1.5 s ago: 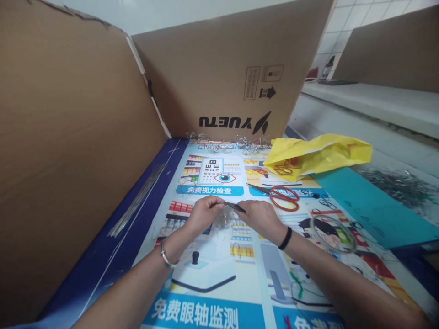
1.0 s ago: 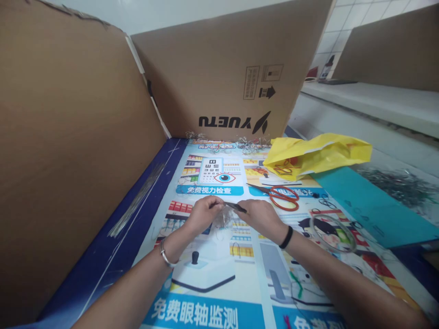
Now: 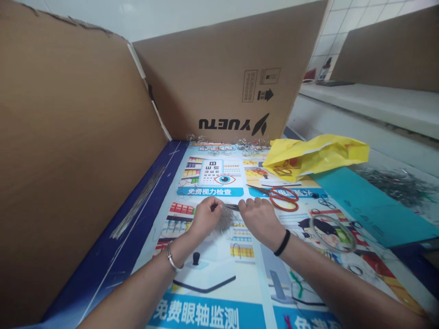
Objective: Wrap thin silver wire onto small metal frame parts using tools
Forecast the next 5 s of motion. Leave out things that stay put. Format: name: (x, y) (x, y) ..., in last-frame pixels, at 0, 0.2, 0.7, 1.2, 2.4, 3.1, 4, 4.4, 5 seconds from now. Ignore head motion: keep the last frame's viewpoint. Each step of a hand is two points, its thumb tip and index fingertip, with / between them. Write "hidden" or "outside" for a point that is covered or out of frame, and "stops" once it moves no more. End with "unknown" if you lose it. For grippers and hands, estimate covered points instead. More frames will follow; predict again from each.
small pliers with yellow handles: (235, 207) (236, 208) (236, 208) (242, 191) (226, 194) (224, 196) stops
silver wire-wrapped metal frame: (224, 219) (225, 219) (226, 218) (220, 212) (215, 208) stops
left hand: (220, 206)/(223, 209) (221, 206)/(223, 209) (222, 206)/(223, 209) (217, 200)/(218, 203) (208, 193)/(210, 195) (208, 194)/(210, 197) (210, 195)/(211, 199) stops
right hand: (248, 209)/(245, 209) (248, 210)/(245, 209) (247, 209)/(246, 212) (235, 196)/(235, 200) (224, 199)/(230, 194) (222, 200)/(230, 192) (224, 201)/(231, 195) (224, 202)/(233, 203) (225, 201)/(233, 195)

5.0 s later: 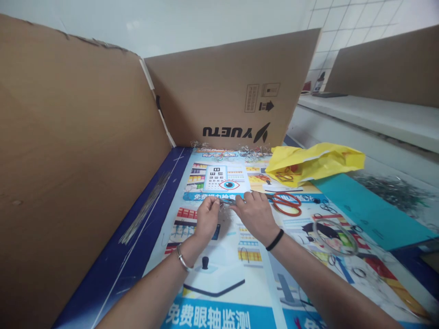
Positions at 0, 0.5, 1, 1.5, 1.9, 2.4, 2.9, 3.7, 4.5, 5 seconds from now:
right hand: (232, 206)/(239, 200) (231, 207)/(240, 204) (232, 207)/(241, 206) (232, 207)/(241, 206) (232, 208)/(241, 209) (232, 208)/(242, 209) (232, 207)/(242, 209) (231, 208)/(239, 213) (233, 209)/(241, 208) (232, 209)/(241, 209)

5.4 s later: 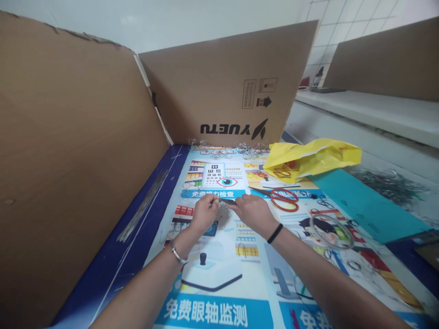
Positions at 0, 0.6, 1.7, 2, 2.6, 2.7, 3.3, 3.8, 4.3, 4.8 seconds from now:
left hand: (216, 201)/(220, 203) (223, 201)/(222, 206) (225, 202)/(223, 207) (225, 203)/(223, 206) (226, 205)/(223, 210) (226, 206)/(224, 211) (227, 209)/(224, 214) (226, 204)/(223, 208) (225, 205)/(222, 210) (225, 209)/(223, 213)

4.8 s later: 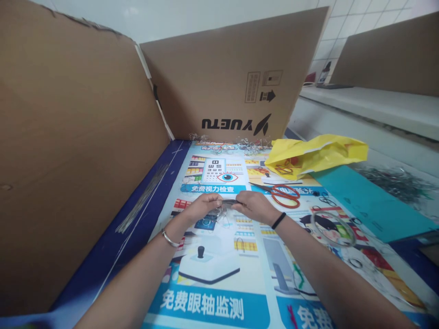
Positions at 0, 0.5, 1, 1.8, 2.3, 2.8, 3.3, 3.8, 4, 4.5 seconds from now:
left hand: (225, 203)/(223, 207) (226, 208)/(222, 212) (225, 204)/(222, 208) (219, 198)/(221, 195) (221, 198)/(223, 200) stops

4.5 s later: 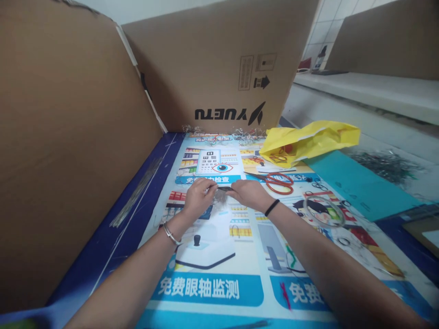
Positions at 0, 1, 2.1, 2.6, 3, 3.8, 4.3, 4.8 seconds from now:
small pliers with yellow handles: (228, 188) (240, 184) (239, 184) (238, 184) (238, 184) (239, 178) (236, 186) (231, 182)
silver wire-wrapped metal frame: (218, 196) hidden (208, 196) stops
small bent silver wire piece: (235, 231) (235, 231) hidden hidden (236, 223) (238, 205) (228, 187) (223, 183)
left hand: (215, 186)/(217, 189) (220, 195)/(223, 186) (232, 235)/(237, 232) (228, 231)/(229, 236) (230, 227)/(229, 230) (234, 209)/(234, 211) (223, 191)/(227, 194) (222, 181)/(225, 184)
right hand: (227, 193)/(235, 192) (237, 188)/(243, 186) (236, 188)/(243, 187) (235, 188)/(243, 186) (235, 188)/(243, 187) (236, 184)/(245, 187) (230, 194)/(237, 197) (225, 187)/(234, 193)

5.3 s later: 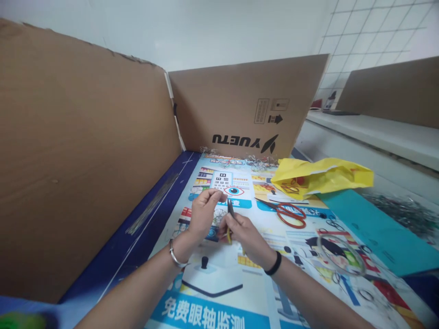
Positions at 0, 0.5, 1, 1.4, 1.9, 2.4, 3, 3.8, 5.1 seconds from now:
small pliers with yellow handles: (230, 211) (234, 213) (246, 213) (246, 214) (229, 215) (230, 215) (230, 217) (230, 219) (232, 221)
small bent silver wire piece: (226, 196) (230, 199) (238, 210) (238, 207) (227, 201) (228, 202) (228, 205) (227, 208) (229, 211)
left hand: (219, 193)/(222, 196) (226, 197)/(228, 201) (233, 210)/(237, 213) (236, 204)/(237, 210) (224, 195)/(227, 200) (226, 198)/(228, 205) (226, 203)/(229, 207) (227, 199)/(227, 207) (230, 200)/(229, 208)
right hand: (226, 215)/(224, 228) (230, 217)/(225, 233) (233, 213)/(232, 220) (239, 212)/(240, 220) (228, 218)/(223, 234) (228, 218)/(224, 236) (227, 219)/(224, 238) (225, 223)/(228, 241) (226, 225)/(231, 245)

